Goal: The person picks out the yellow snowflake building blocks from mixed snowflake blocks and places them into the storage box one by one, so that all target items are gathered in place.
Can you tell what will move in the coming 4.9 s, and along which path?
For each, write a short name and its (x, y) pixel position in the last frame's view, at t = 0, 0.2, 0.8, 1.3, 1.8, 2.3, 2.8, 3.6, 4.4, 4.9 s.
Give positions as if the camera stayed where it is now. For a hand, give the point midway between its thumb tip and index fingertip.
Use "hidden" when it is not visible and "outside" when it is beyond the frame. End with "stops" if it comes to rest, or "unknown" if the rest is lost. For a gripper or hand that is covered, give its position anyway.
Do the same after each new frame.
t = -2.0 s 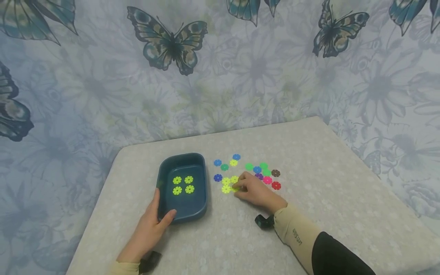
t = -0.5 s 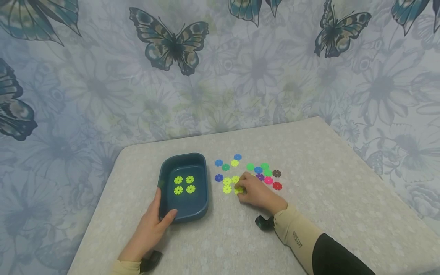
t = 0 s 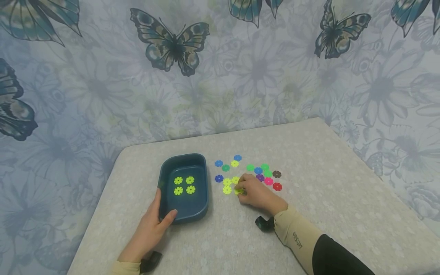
yellow snowflake block: (239, 191) (239, 191) (241, 190) (238, 189) (237, 165) (218, 162) (174, 156) (176, 172) (179, 173) (180, 173)
right hand: (231, 193) (232, 194) (232, 194) (229, 190) (227, 168) (210, 163) (167, 156) (170, 170) (174, 173) (167, 162)

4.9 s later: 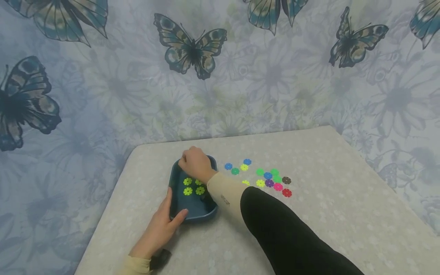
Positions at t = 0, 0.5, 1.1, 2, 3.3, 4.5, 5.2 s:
yellow snowflake block: (237, 193) (237, 193) (237, 193) (238, 192) (238, 195) (237, 194) (195, 161)
right hand: (180, 161) (216, 145) (226, 185) (227, 197) (229, 198) (228, 194) (187, 163)

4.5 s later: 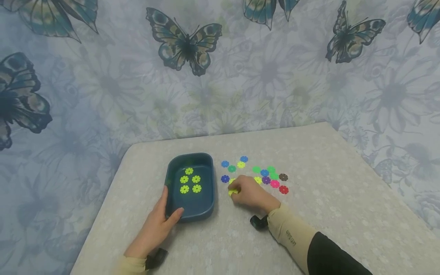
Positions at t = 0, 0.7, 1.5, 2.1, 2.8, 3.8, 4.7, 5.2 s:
yellow snowflake block: (233, 192) (190, 160) (170, 189) (175, 195) (181, 202) (184, 201) stops
right hand: (225, 193) (183, 161) (164, 189) (176, 202) (176, 201) (225, 160) (232, 165) (232, 167)

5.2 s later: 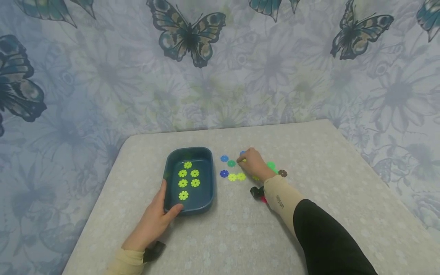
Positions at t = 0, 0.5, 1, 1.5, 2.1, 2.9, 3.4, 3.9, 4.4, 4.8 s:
yellow snowflake block: (243, 160) (243, 162) (243, 165) (243, 168) (243, 168) (238, 150) (217, 146) (184, 153) (178, 168) (179, 169)
right hand: (232, 162) (233, 164) (234, 167) (237, 169) (236, 168) (230, 151) (210, 147) (179, 153) (171, 166) (172, 169)

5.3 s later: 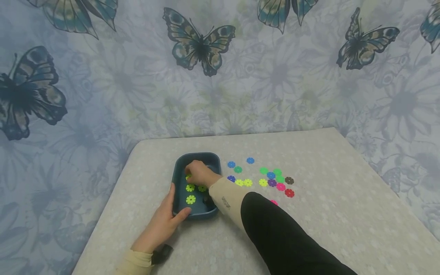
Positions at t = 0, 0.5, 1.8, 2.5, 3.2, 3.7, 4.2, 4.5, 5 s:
yellow snowflake block: (248, 183) (248, 183) (248, 183) (248, 183) (245, 190) (244, 191) (244, 194) stops
right hand: (181, 176) (180, 177) (237, 176) (242, 181) (238, 190) (236, 193) (236, 196) stops

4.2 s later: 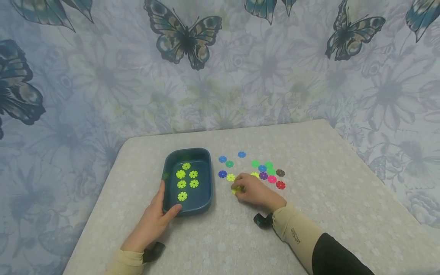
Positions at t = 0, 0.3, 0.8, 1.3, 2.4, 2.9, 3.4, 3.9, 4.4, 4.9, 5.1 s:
yellow snowflake block: (236, 190) (236, 191) (236, 191) (237, 174) (176, 154) (174, 180) (178, 184) stops
right hand: (228, 192) (229, 194) (228, 193) (229, 176) (171, 156) (168, 179) (172, 185) (168, 178) (190, 155) (216, 167) (219, 173)

